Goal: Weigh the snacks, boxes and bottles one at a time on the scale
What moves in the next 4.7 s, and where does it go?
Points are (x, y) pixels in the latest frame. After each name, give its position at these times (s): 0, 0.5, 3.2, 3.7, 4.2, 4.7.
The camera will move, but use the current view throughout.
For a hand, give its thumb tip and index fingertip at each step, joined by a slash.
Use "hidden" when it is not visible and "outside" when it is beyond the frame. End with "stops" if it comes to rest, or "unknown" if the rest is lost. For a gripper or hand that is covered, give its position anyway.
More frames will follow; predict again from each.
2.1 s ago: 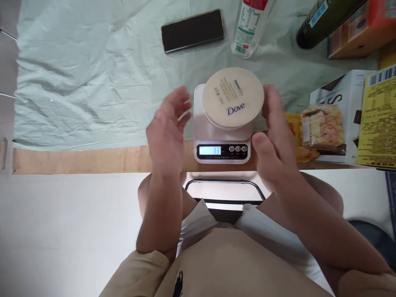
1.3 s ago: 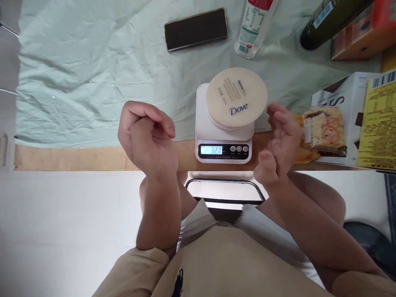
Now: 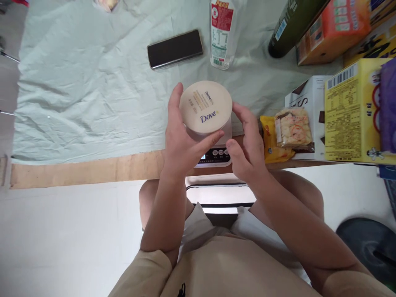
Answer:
Dove cream jar: (206, 110) (202, 101) (280, 84) stops
clear plastic water bottle: (223, 31) (223, 31) (217, 43) (197, 61) (205, 68) (205, 68)
left hand: (223, 141)/(181, 87) (221, 130)/(186, 84) (225, 117)/(209, 40) (157, 98)/(190, 52) unknown
right hand: (225, 145)/(232, 105) (235, 154)/(240, 119) (249, 124)/(234, 58) unknown

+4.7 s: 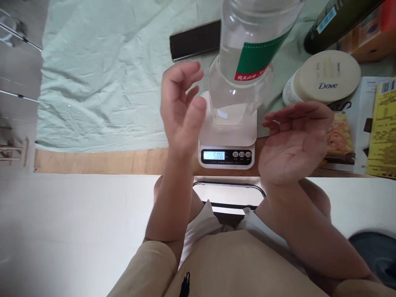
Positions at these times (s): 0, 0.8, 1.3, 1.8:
clear plastic water bottle: (247, 58) (248, 51) (103, 105) (9, 141)
left hand: (194, 98)/(199, 75) (252, 137)/(227, 70) unknown
right hand: (318, 129)/(295, 111) (307, 128)/(285, 113) (291, 133)/(276, 119) (287, 135)/(266, 119)

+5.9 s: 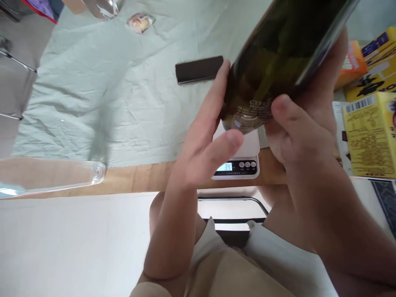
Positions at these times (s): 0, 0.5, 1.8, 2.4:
dark green glass bottle: (282, 58) (272, 70) (270, 79) (270, 79)
left hand: (239, 121)/(263, 58) (239, 127)/(268, 94) (178, 89)/(192, 110) (230, 123)/(226, 87)

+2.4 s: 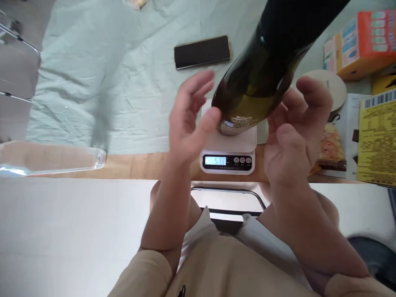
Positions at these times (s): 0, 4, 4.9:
clear-wrapped pastry snack: (331, 144) (251, 118) (241, 123)
left hand: (216, 118)/(214, 76) (261, 125)/(267, 115) (185, 96)/(199, 105)
right hand: (274, 130)/(304, 85) (243, 164)/(249, 137) (284, 130)/(284, 103)

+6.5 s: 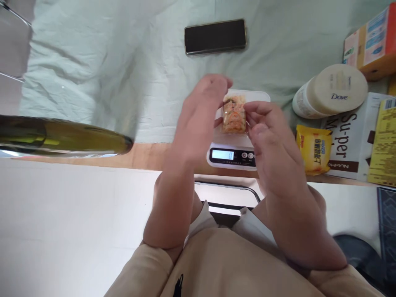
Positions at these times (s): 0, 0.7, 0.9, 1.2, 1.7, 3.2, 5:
clear-wrapped pastry snack: (235, 115) (190, 141) stops
yellow snack packet: (314, 149) (314, 149) (314, 149) (314, 149) (318, 146) (246, 113) (233, 118)
left hand: (220, 78)/(232, 89) (163, 98)/(185, 109) (172, 98)/(191, 110) (233, 96)/(236, 118) (349, 157)/(331, 142) (246, 94)/(244, 125) (210, 82)/(234, 94)

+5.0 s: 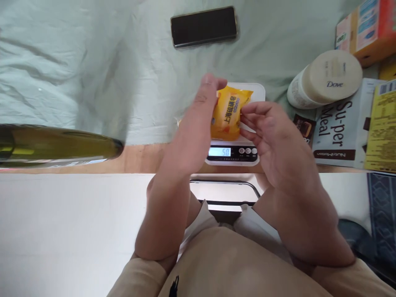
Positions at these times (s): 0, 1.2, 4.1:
yellow snack packet: (230, 112) (151, 138) (202, 133)
brown cocoa snack packet: (304, 130) (304, 130) (290, 108)
left hand: (203, 73)/(229, 86) (154, 128)/(152, 124) (328, 141)/(314, 96)

